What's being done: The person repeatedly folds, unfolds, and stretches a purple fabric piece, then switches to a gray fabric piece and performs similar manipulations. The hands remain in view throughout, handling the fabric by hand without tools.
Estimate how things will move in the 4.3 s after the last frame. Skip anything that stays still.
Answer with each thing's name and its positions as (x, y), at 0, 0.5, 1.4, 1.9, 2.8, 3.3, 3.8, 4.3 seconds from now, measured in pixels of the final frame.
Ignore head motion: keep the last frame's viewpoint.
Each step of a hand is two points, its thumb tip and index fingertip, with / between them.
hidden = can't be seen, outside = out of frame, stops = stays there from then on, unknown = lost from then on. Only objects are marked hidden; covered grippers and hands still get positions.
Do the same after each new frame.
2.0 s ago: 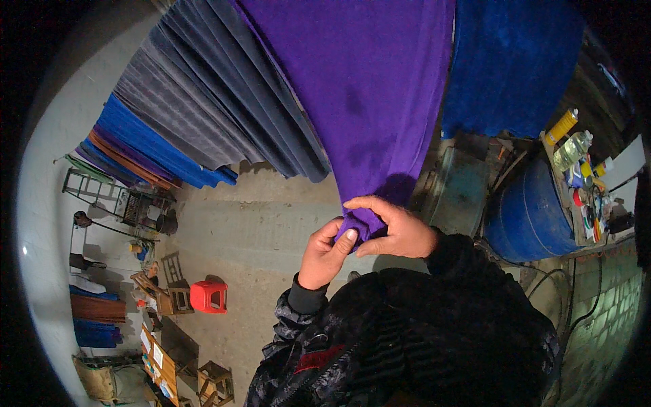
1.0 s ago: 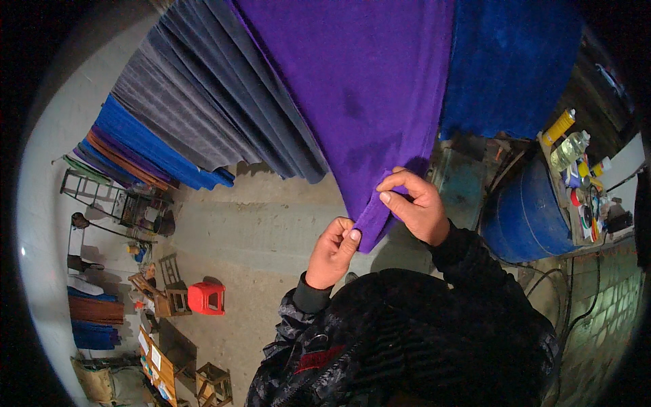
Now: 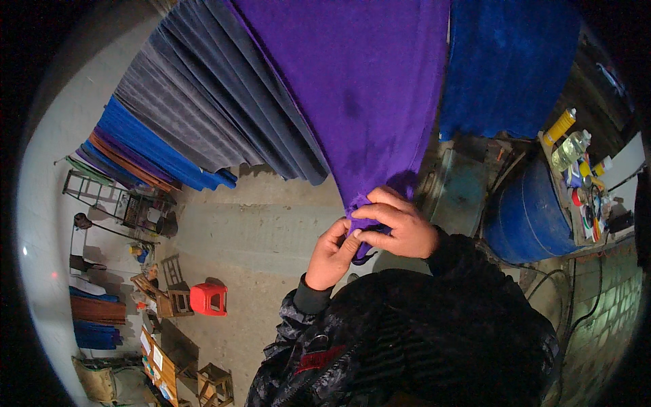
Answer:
left hand: (360, 231)/(365, 226) (361, 238)/(354, 227) (367, 236)/(364, 234) (358, 234)/(356, 233) (365, 235)/(364, 237) (349, 222)/(354, 236) (345, 227)/(352, 227) (368, 240)/(356, 225)
right hand: (363, 236)/(360, 213) (362, 241)/(356, 217) (384, 213)/(377, 200) (394, 189)/(392, 175) (379, 198)/(379, 189) (367, 223)/(363, 213) (359, 238)/(358, 210) (366, 227)/(361, 213)

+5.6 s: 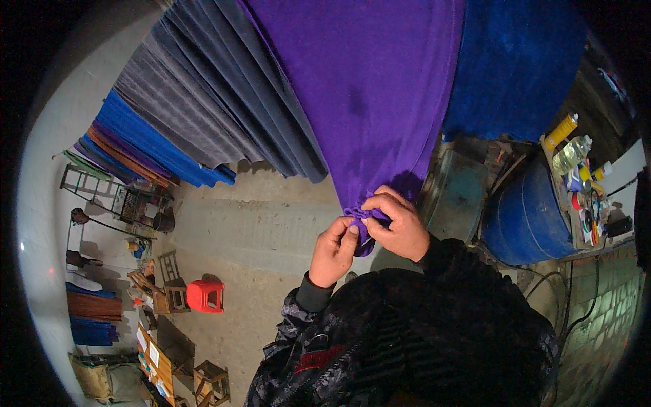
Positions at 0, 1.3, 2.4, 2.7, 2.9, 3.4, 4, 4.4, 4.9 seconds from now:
left hand: (355, 228)/(358, 227) (358, 235)/(355, 221) (360, 236)/(359, 223) (355, 233)/(354, 225) (357, 234)/(356, 235) (358, 241)/(358, 234) (357, 239)/(358, 230) (358, 235)/(356, 226) (349, 221)/(343, 217)
right hand: (369, 219)/(368, 206) (368, 226)/(368, 208) (378, 217)/(382, 205) (400, 191)/(407, 180) (395, 195)/(402, 184) (372, 219)/(376, 207) (362, 240)/(367, 214) (372, 227)/(369, 211) (380, 212)/(381, 199)

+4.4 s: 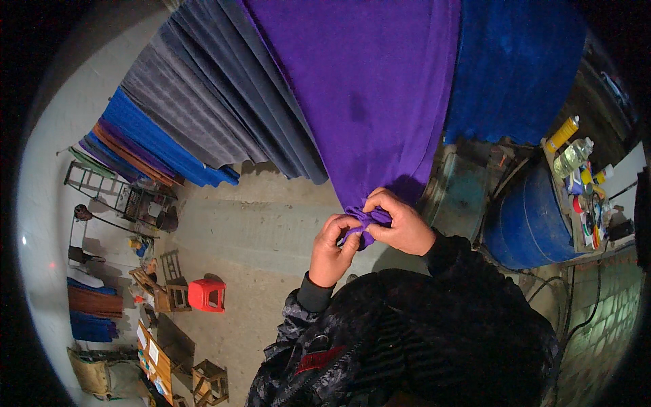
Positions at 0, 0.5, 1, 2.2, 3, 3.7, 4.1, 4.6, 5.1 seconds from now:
purple towel: (366, 90) (366, 87) (363, 87) (357, 89) (369, 26) (362, 23) (345, 44) (349, 34) (313, 64)
left hand: (358, 233)/(356, 224) (350, 219)/(344, 216) (347, 218)/(346, 210) (345, 241)/(335, 221) (365, 250)/(364, 240) (306, 200)/(315, 189) (323, 210)/(329, 195) (288, 203)/(286, 188) (252, 199)/(253, 192)
right hand: (372, 226)/(370, 210) (380, 212)/(381, 198) (363, 227)/(365, 212) (356, 259)/(352, 204) (366, 247)/(367, 203) (397, 192)/(397, 185) (351, 220)/(359, 186) (317, 217)/(314, 184) (287, 213)/(272, 199)

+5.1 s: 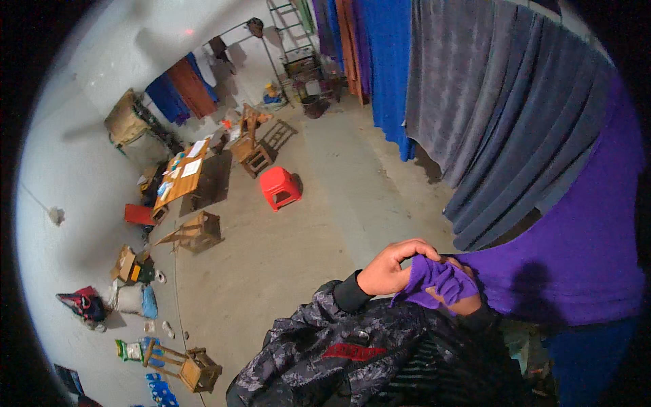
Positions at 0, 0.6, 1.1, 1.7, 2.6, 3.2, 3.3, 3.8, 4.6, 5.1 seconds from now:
purple towel: (585, 239) (592, 247) (631, 242) (617, 267) (617, 239) stops
light gray towel: (458, 81) (458, 81) (458, 81) (458, 81) (458, 81) (448, 44) (447, 46) (447, 43) (448, 62) (443, 47)
left hand: (427, 268)/(435, 261) (388, 254)/(391, 247) (374, 248)/(383, 247) (402, 272)/(412, 270) (401, 175)/(408, 182) (393, 96)/(399, 103) (394, 77)/(399, 80) (424, 93)/(428, 95) (385, 122)/(387, 124) (398, 171)/(402, 173)
right hand: (425, 289)/(430, 265) (437, 289)/(438, 271) (427, 309)/(433, 289) (387, 321)/(397, 295) (458, 172)/(473, 158) (447, 148)/(451, 152) (446, 156)/(450, 159) (448, 184)/(452, 190) (441, 187)/(443, 193) (407, 176)/(417, 171)

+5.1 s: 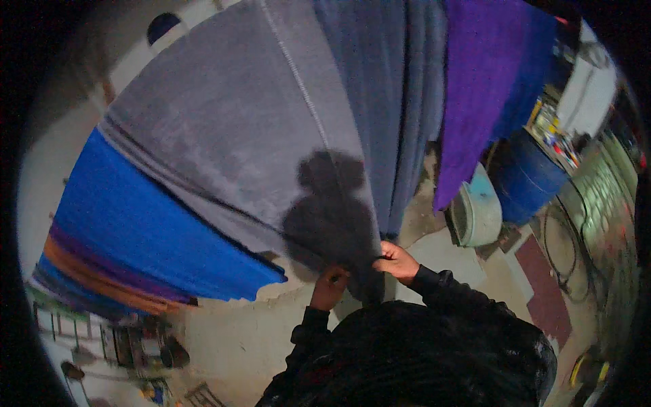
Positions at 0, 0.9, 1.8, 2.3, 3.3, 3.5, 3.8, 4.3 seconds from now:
light gray towel: (249, 142) (273, 183) (313, 293) (239, 287) (266, 258) (267, 237) (265, 269) (248, 290)
left hand: (346, 277)/(345, 273) (384, 312)/(379, 303) (404, 355)/(414, 336) (393, 360)/(392, 337) (394, 321)/(410, 317) (403, 346)/(421, 332) (407, 357)/(415, 332) (396, 346)/(385, 328)
right hand: (371, 265)/(363, 253) (399, 311)/(402, 299) (434, 330)/(425, 321) (439, 321)/(418, 304) (385, 352)/(405, 321) (394, 340)/(397, 325) (425, 330)/(415, 331) (442, 333)/(423, 338)

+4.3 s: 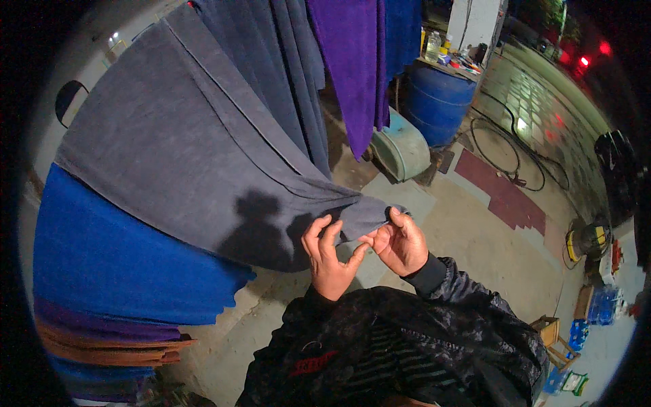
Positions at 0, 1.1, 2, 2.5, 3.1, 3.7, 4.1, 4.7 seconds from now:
light gray towel: (193, 158) (193, 161) (197, 158) (209, 142) (204, 144) (197, 144) (183, 153) (188, 152)
left hand: (363, 244)/(339, 222) (334, 253)/(331, 245) (343, 245)/(340, 241) (344, 249)/(337, 240) (309, 251)/(312, 239) (317, 254)/(316, 238) (334, 257)/(329, 243) (274, 256)/(273, 239)
right hand: (396, 210)/(381, 220) (382, 217)/(356, 226) (357, 243)/(354, 234) (357, 245)/(355, 241) (367, 242)/(366, 235) (349, 265)/(349, 236) (350, 260)/(345, 246) (375, 224)/(370, 215)

